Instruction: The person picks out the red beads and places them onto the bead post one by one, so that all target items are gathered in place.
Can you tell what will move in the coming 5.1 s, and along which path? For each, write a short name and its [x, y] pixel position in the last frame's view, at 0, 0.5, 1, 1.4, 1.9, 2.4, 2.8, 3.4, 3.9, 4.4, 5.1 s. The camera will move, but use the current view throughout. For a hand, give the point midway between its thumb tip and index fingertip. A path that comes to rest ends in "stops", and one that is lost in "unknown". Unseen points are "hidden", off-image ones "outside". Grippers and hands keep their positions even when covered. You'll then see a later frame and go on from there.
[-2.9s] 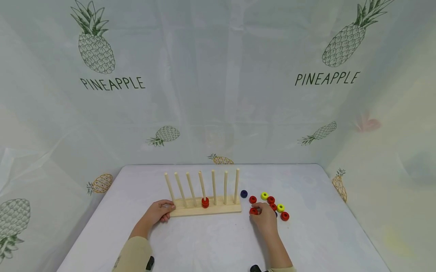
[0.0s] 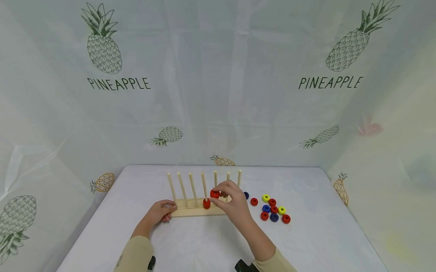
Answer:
red wooden bead: [215, 194] [212, 186] [210, 179] [208, 173] [203, 173] stops
right hand: [211, 198] [210, 190] [208, 183] [205, 177] [201, 176] stops

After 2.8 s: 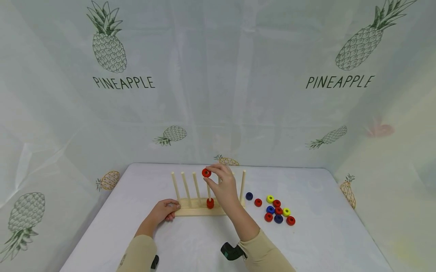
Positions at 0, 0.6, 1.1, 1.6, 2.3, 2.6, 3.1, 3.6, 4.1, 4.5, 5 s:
red wooden bead: [206, 173] [207, 172] [207, 172] [206, 174] [206, 174] [210, 198] stops
right hand: [205, 176] [206, 174] [206, 174] [205, 176] [205, 177] [205, 177] [211, 181] [221, 189] [233, 195] [242, 199] [254, 204]

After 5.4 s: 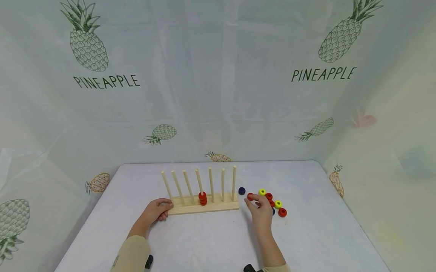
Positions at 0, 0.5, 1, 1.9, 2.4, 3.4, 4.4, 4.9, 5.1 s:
red wooden bead: [251, 196] [251, 196] [250, 196] [251, 197] [250, 197] [249, 198] [248, 195] [242, 194] [240, 193]
right hand: [249, 200] [250, 200] [250, 199] [251, 199] [251, 199] [249, 200] [248, 196] [243, 196] [240, 194]

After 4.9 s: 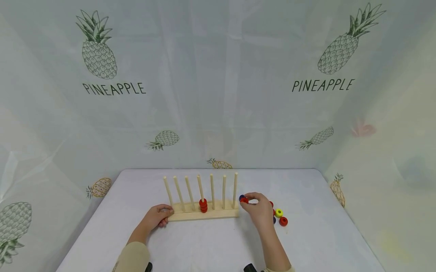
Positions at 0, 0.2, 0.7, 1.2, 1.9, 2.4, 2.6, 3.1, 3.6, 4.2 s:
red wooden bead: [244, 200] [241, 199] [235, 193] [227, 186] [218, 177] [214, 174] [212, 174] [210, 172] [205, 174] [199, 175]
right hand: [244, 202] [241, 200] [235, 195] [227, 189] [217, 181] [213, 178] [211, 178] [208, 175] [204, 176] [198, 177]

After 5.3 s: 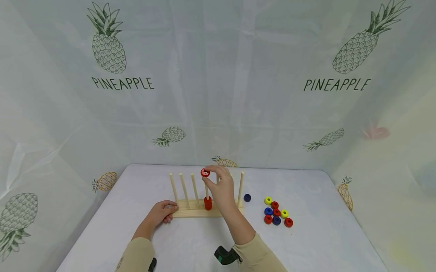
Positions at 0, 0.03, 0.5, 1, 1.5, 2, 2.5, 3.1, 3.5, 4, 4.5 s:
red wooden bead: [205, 172] [205, 172] [205, 173] [205, 173] [205, 173] [206, 177] [206, 183] [206, 184] [208, 197] stops
right hand: [203, 175] [203, 175] [203, 174] [203, 174] [203, 174] [203, 179] [204, 185] [204, 186] [204, 188] [208, 190] [213, 194]

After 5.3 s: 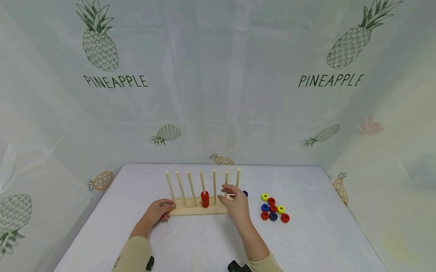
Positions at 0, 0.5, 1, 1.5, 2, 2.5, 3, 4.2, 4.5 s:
right hand: [221, 193] [228, 196] [235, 198] [241, 206] [246, 213] [252, 217] [256, 219] [266, 221] [267, 220]

